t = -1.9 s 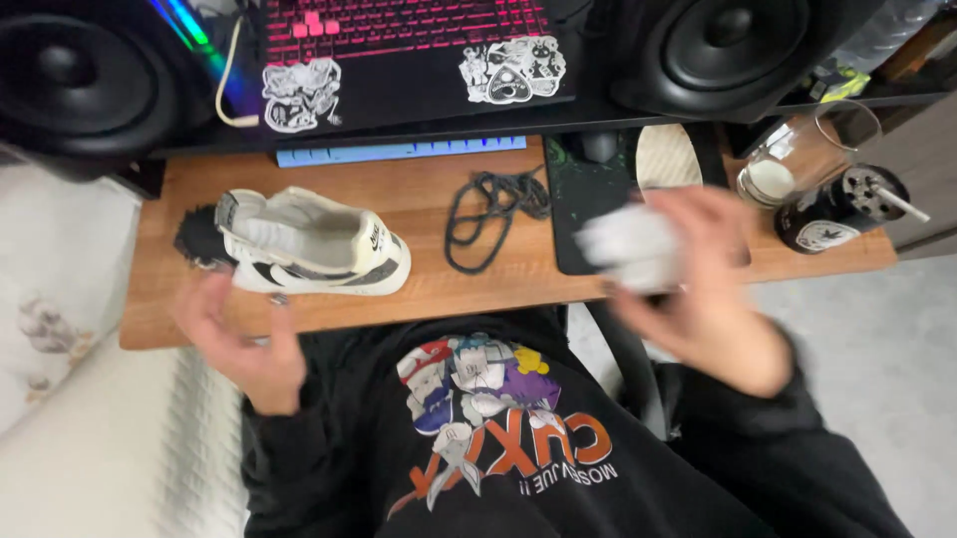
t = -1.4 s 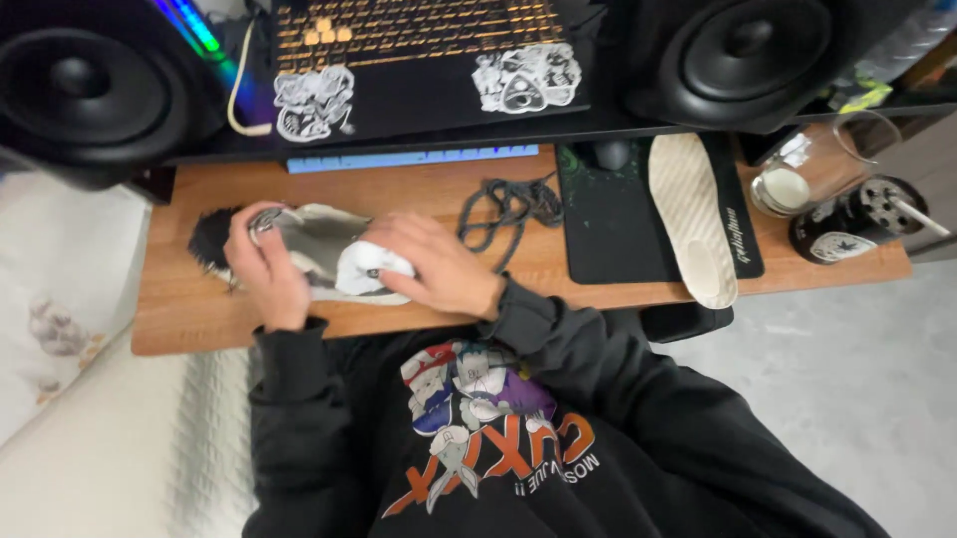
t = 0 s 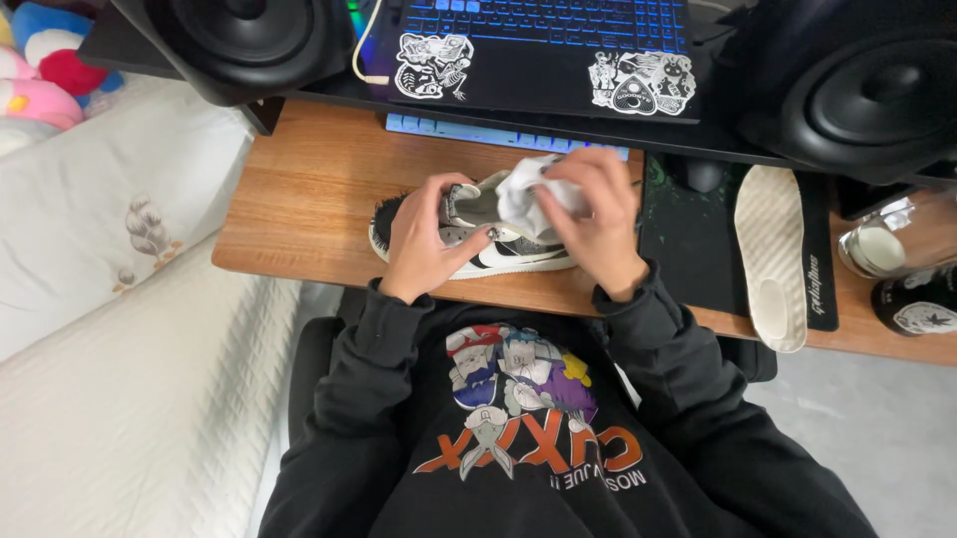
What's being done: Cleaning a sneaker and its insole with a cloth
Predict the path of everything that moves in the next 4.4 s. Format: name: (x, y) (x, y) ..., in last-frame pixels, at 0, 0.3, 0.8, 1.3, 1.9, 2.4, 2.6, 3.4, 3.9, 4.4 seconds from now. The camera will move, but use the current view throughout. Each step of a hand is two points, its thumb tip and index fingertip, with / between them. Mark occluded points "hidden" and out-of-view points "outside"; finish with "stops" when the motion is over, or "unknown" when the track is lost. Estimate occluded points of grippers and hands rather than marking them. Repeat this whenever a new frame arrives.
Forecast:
white cleaning cloth: (534, 196) (520, 205) (500, 218) (482, 230) (481, 235) (477, 227) (481, 227) (479, 230) (477, 231) hidden
left hand: (491, 234)/(468, 186) (497, 237)/(459, 224) (498, 250)/(460, 259) (468, 250)/(458, 215) (489, 255)/(463, 237) (485, 250)/(453, 228) (488, 250)/(455, 230) (487, 260)/(456, 231) stops
right hand: (539, 193)/(543, 178) (527, 226)/(533, 225) (533, 230)/(523, 233) (525, 220)/(518, 225) (513, 225)/(505, 227) (511, 227)/(506, 229) (516, 228)/(513, 231) (459, 242)/(455, 237) (519, 243)/(504, 239) (469, 232)/(459, 236)

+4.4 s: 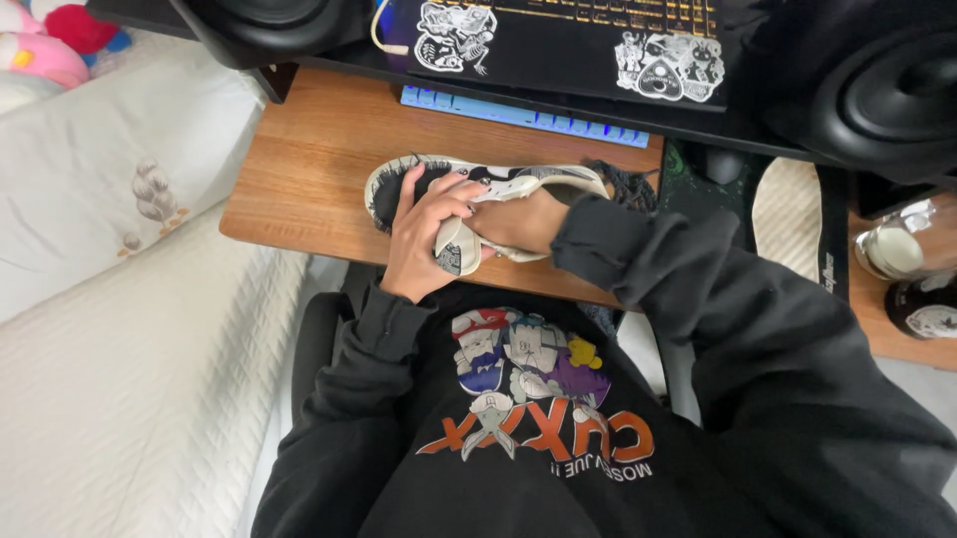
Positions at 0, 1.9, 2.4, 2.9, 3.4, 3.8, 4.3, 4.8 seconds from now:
right hand: (479, 216)/(469, 220) (474, 205)/(459, 210) (551, 225)/(548, 226) (478, 212)/(472, 216) (458, 219)/(458, 218) (493, 214)/(495, 213) (561, 231)/(569, 239) (468, 212)/(456, 219)

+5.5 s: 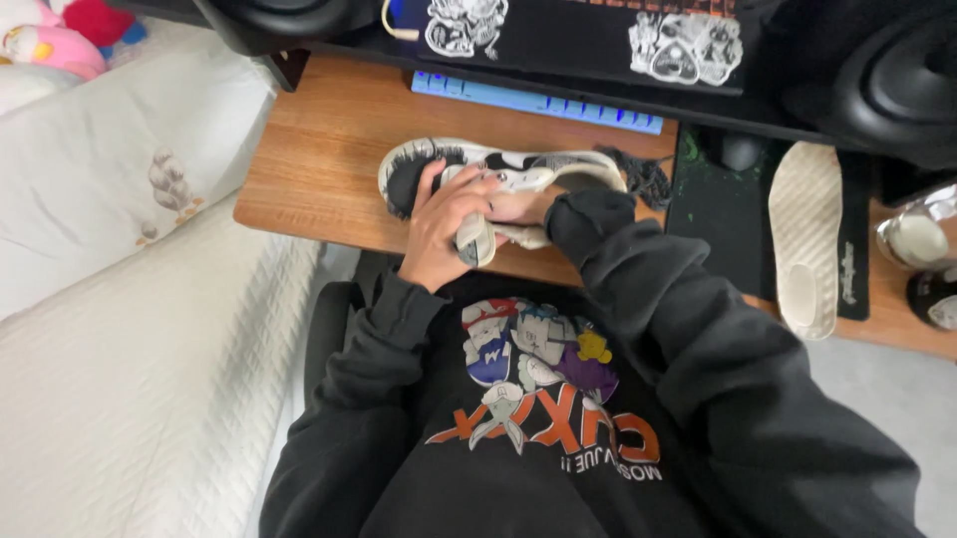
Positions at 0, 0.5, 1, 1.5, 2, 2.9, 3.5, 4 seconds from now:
white cleaning cloth: hidden hidden hidden hidden hidden (605, 204) (505, 190) hidden
left hand: (516, 230)/(490, 209) (513, 231)/(488, 210) (513, 228)/(489, 208) (508, 226)/(480, 203) (512, 225)/(483, 204) (507, 224)/(479, 207) (507, 223)/(477, 193) (515, 230)/(490, 205)
right hand: (467, 207)/(463, 198) (474, 208)/(466, 198) (481, 212)/(476, 202) (462, 212)/(463, 217) (517, 224)/(501, 215) (610, 239)/(614, 187) (515, 216)/(498, 211) (482, 205)/(479, 195)

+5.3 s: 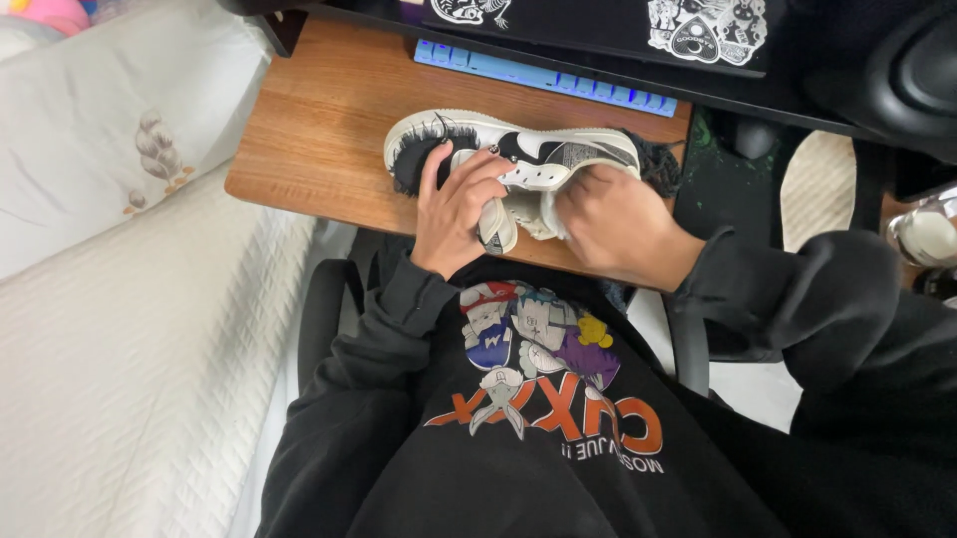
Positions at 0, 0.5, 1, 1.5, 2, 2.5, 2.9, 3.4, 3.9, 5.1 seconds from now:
white cleaning cloth: (553, 212) (632, 319) (604, 154) (612, 137) (723, 75) (692, 140) (614, 133) (611, 168) (734, 150) (869, 85)
left hand: (501, 193)/(503, 192) (508, 191)/(499, 181) (524, 195)/(502, 174) (510, 188)/(506, 183) (515, 193)/(504, 173) (510, 201)/(494, 176) (513, 205)/(505, 196) (504, 204)/(515, 202) (498, 192)/(501, 188) (508, 196)/(505, 194)
right hand: (568, 232)/(573, 210) (637, 317)/(645, 327) (605, 205)/(590, 194) (588, 203)/(604, 198) (753, 119)/(730, 107) (640, 224)/(640, 169) (591, 207)/(603, 202) (603, 216)/(592, 188) (764, 168)/(745, 168) (857, 111)/(860, 126)

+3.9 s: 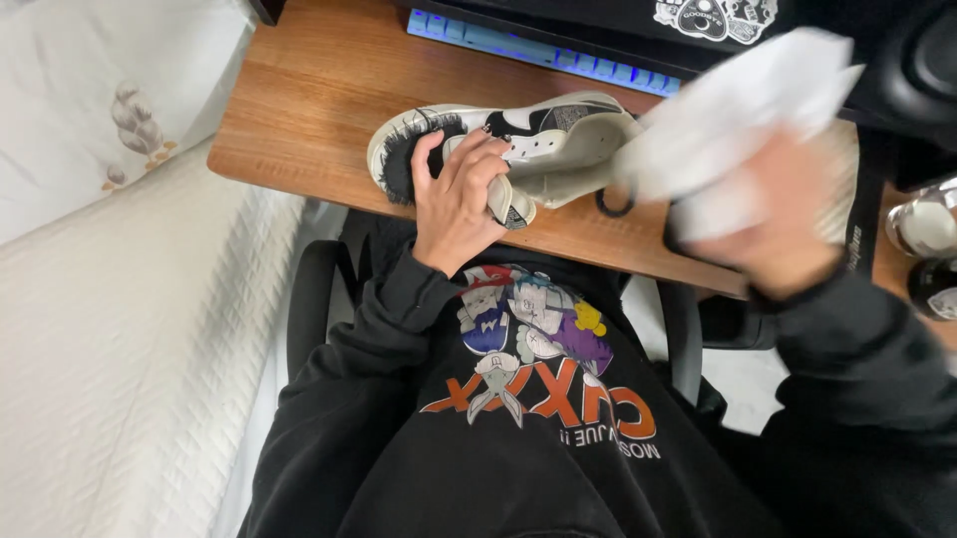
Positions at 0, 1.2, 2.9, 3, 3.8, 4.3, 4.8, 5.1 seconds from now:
white and black sneaker: (505, 155) (510, 156) (502, 149) (504, 151) (505, 175) (518, 190) stops
white cleaning cloth: (740, 131) (878, 68) (556, 145) (549, 142) hidden hidden hidden hidden
left hand: (496, 172)/(499, 168) (506, 176)/(503, 174) (500, 190)/(482, 142) (499, 187)/(482, 136) (523, 204)/(489, 131) (525, 222)/(501, 141) stops
right hand: (770, 151)/(751, 151) (864, 95)/(867, 110) (566, 175)/(561, 168) (579, 157)/(577, 161) (545, 180)/(552, 188) (533, 212)/(505, 199) (495, 182)/(479, 168) (551, 202)/(534, 195)

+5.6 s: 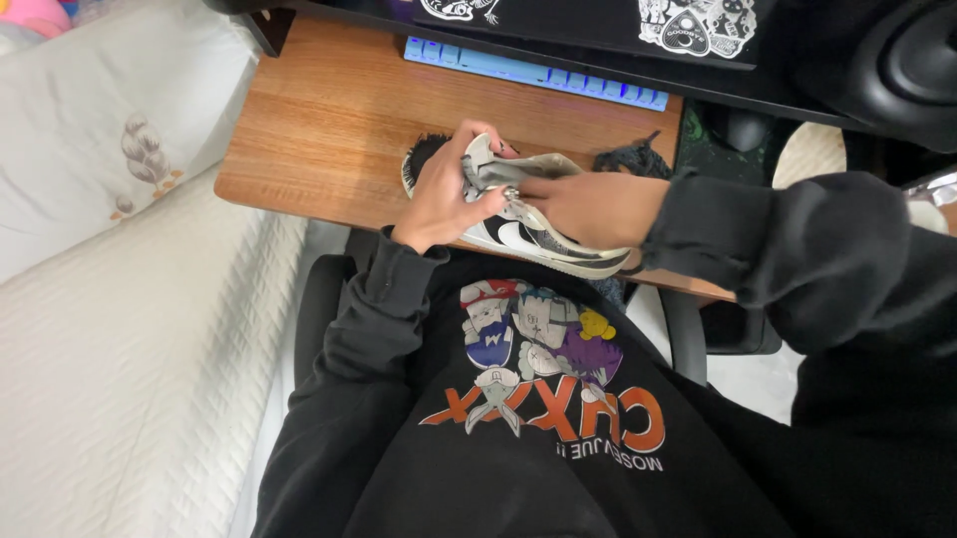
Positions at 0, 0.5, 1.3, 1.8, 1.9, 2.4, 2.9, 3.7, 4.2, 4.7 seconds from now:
white and black sneaker: (516, 209) (513, 211) (518, 212) (518, 209) (520, 210) (521, 209) (520, 199) (484, 171) (486, 176) (472, 182)
white cleaning cloth: hidden hidden (545, 198) hidden hidden hidden (690, 149) (710, 152) stops
cream insole: (810, 155) (810, 155) (810, 155) (810, 155) (810, 155) (810, 155) (810, 155) (810, 155) (824, 214) (740, 200)
left hand: (513, 198)/(494, 153) (497, 192)/(500, 148) (504, 189)/(498, 155) (511, 191)/(500, 152) (513, 193)/(502, 151) (520, 189)/(503, 150) (502, 168)/(490, 144) (448, 154)/(445, 121) (437, 167)/(446, 130) (430, 166)/(439, 130)
right hand: (554, 216)/(543, 225) (496, 189)/(487, 190) (582, 210)/(601, 231) (552, 211)/(531, 216) (541, 211)/(536, 218) (563, 229)/(551, 238) (756, 83)/(692, 101) (845, 176)/(817, 157) (769, 236)/(849, 195) unknown

